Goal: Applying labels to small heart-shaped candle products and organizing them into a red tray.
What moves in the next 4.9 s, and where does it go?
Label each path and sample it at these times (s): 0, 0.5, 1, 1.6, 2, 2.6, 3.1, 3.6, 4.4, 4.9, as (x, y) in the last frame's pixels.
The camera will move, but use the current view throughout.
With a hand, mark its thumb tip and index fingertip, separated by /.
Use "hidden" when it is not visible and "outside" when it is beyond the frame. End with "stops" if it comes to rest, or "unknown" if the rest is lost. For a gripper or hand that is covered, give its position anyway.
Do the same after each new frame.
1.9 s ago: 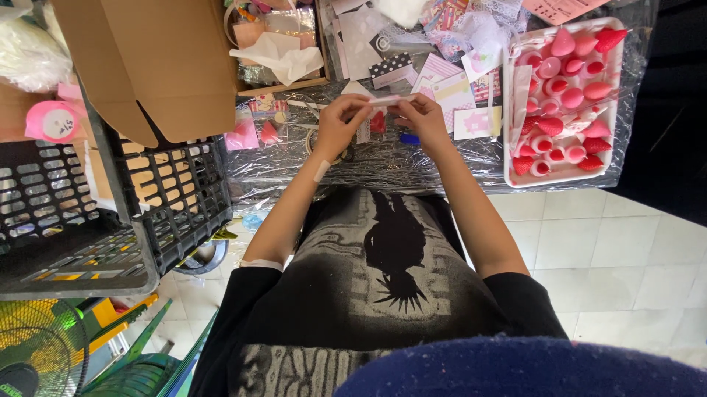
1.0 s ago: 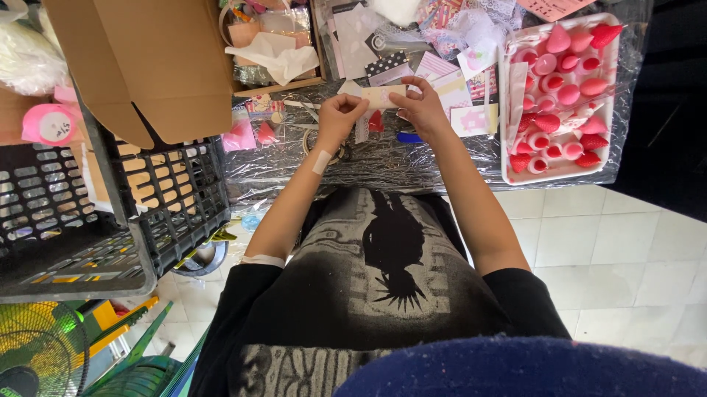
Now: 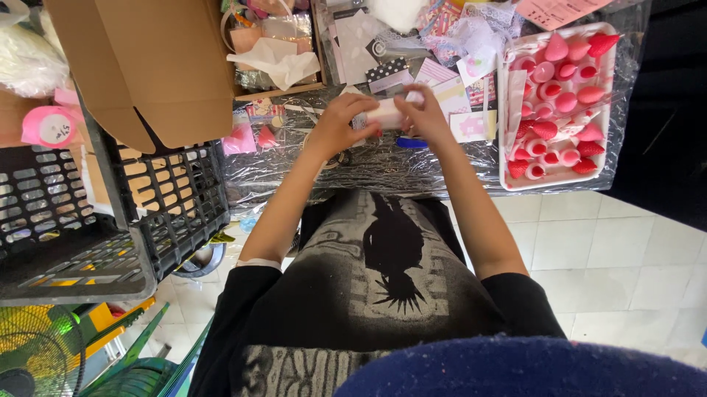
pink patterned folded paper card: (387, 112) (385, 129) (388, 118) (386, 123) (386, 125) (390, 126) (383, 135) stops
left hand: (376, 125)/(374, 106) (376, 130)/(371, 117) (377, 138)/(371, 106) (370, 118)/(374, 114) (370, 118)/(372, 116) (372, 128)/(371, 121) (372, 130)/(370, 129) stops
right hand: (397, 102)/(405, 90) (385, 127)/(386, 117) (389, 115)/(388, 109) (387, 120)/(386, 114) (386, 122)/(386, 116) (385, 123)/(385, 119) (379, 134)/(379, 128) (382, 129)/(384, 125) (388, 125)/(384, 125) (387, 121)/(383, 123)

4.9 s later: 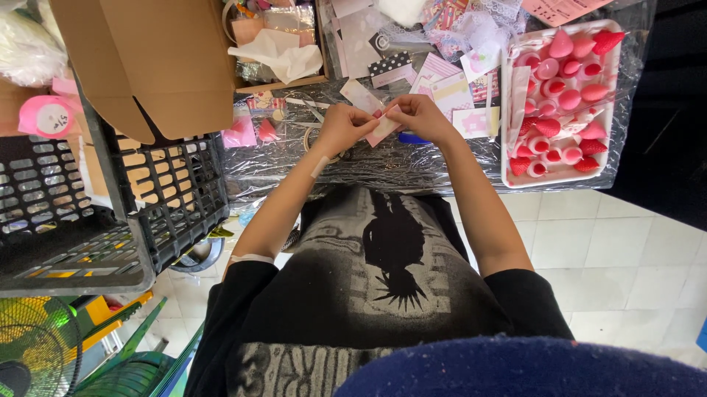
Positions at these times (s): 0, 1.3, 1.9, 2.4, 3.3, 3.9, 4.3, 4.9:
pink patterned folded paper card: (383, 127) (384, 127) (403, 93) (392, 96) (376, 91) (376, 106) (378, 107) (371, 101)
clear bag with red candle: (378, 115) (378, 115) (380, 121) (380, 120) (371, 113) (368, 131) (364, 125) (364, 124)
left hand: (375, 123)/(373, 121) (375, 120)/(370, 118) (363, 100)/(346, 86) (363, 107)/(361, 92) (355, 102)/(354, 98) (355, 104)/(348, 85) (355, 117)/(349, 98) (351, 110)/(348, 94)
right hand: (388, 113)/(385, 114) (396, 119)/(401, 119) (409, 91)/(409, 86) (399, 92)/(399, 86) (387, 83)/(382, 78) (383, 100)/(383, 95) (385, 104)/(385, 97) (377, 100)/(376, 92)

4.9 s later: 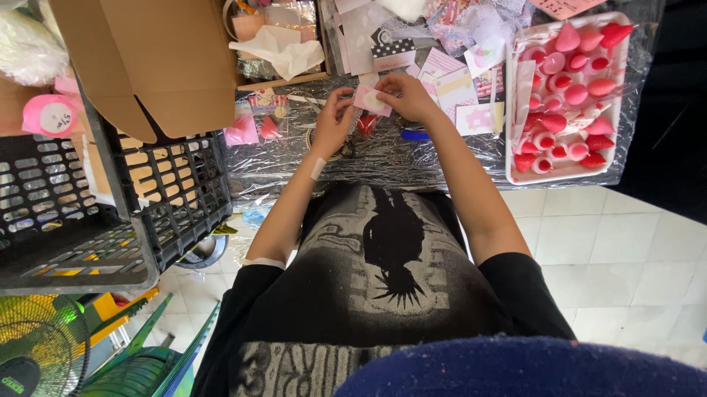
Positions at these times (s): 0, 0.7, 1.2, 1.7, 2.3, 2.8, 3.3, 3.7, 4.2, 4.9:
pink patterned folded paper card: (372, 99) (379, 98) (444, 81) (445, 89) (447, 99) stops
pink and black polka-dot label card: (393, 54) (393, 54) (393, 54) (400, 59) (399, 81) (390, 82) (406, 75) (402, 70) stops
left hand: (353, 108)/(350, 92) (360, 110)/(353, 78) (355, 106)/(350, 97) (347, 98)/(351, 99) (368, 113)/(348, 90) (370, 111)/(361, 96) (376, 107)/(365, 86) (353, 100)/(355, 100) (352, 100)/(348, 99) (352, 106)/(349, 96)
right hand: (379, 97)/(378, 90) (383, 93)/(385, 86) (445, 80)/(450, 73) (420, 66)/(418, 47) (391, 91)/(392, 84) (388, 90)/(395, 73) (403, 88)/(416, 74) (392, 99)/(398, 91) (387, 95)/(383, 90) (383, 102)/(382, 89)

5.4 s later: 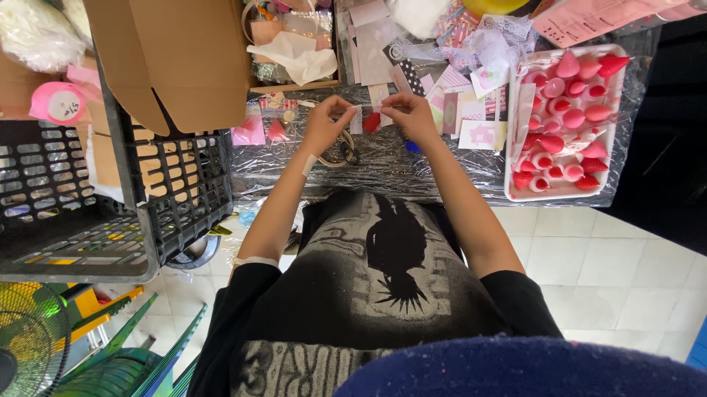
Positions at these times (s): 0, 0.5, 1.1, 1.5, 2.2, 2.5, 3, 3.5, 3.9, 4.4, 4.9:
pink and black polka-dot label card: (405, 79) (405, 79) (406, 80) (407, 76) (377, 104) (376, 104) (376, 106) (373, 102) (371, 99) (369, 87) (369, 82)
clear bag with red candle: (371, 121) (373, 121) (376, 121) (375, 122) (375, 122) (375, 121) (376, 125) (376, 122) (374, 120) (373, 108) (372, 105)
left hand: (354, 110)/(350, 110) (355, 107)/(354, 107) (360, 109)/(359, 106) (359, 109)/(360, 102) (351, 98)/(355, 97) (357, 105)/(356, 96) (359, 109)/(358, 93) (356, 104)/(353, 98) (354, 101)/(352, 97) (351, 90)/(351, 82) (350, 85)/(349, 77)
right hand: (383, 110)/(383, 104) (386, 105)/(384, 102) (404, 84)/(413, 74) (410, 80)/(413, 71) (384, 103)/(380, 95) (382, 103)/(380, 97) (382, 106)/(379, 99) (385, 100)/(390, 88) (384, 114)/(391, 101) (384, 104)/(392, 91) (383, 117)/(380, 98)

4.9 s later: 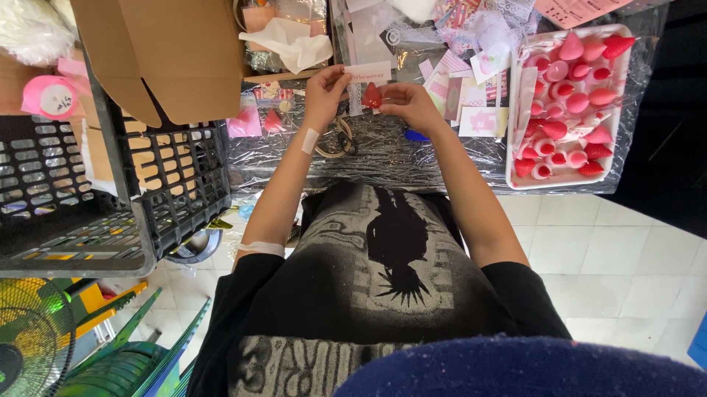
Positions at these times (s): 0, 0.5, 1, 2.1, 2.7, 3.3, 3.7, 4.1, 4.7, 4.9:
pink and black polka-dot label card: (368, 73) (374, 79) (376, 83) (373, 80) (374, 81) (378, 71) (400, 53) (398, 66) (400, 73) (399, 73)
right hand: (383, 109)/(380, 89) (382, 102)/(380, 88) (377, 103)/(376, 90) (381, 110)/(378, 95) (390, 87)/(393, 73) (395, 77)/(398, 68) (413, 60)/(413, 51) (414, 54)/(410, 54) (388, 78)/(390, 73) (386, 77)/(389, 71)

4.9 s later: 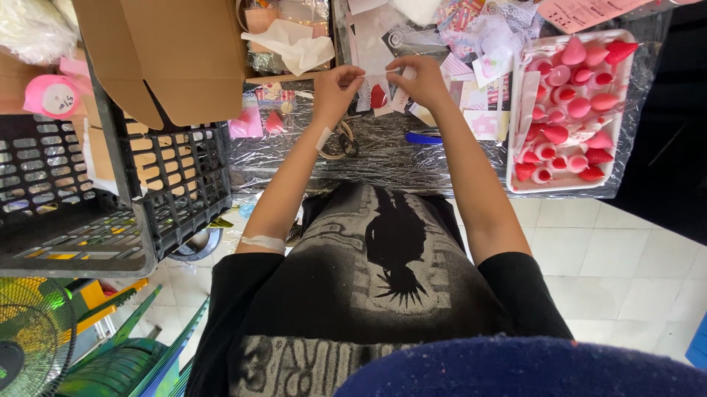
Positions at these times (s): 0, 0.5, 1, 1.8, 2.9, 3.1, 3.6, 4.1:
pink and black polka-dot label card: (402, 73) (408, 73) (401, 61) (379, 79) (375, 78) stops
right hand: (389, 77)/(392, 71) (394, 78)/(396, 74) (412, 51)/(410, 41) (386, 76)/(393, 70) (394, 81)/(396, 72) (393, 84)/(395, 75) stops

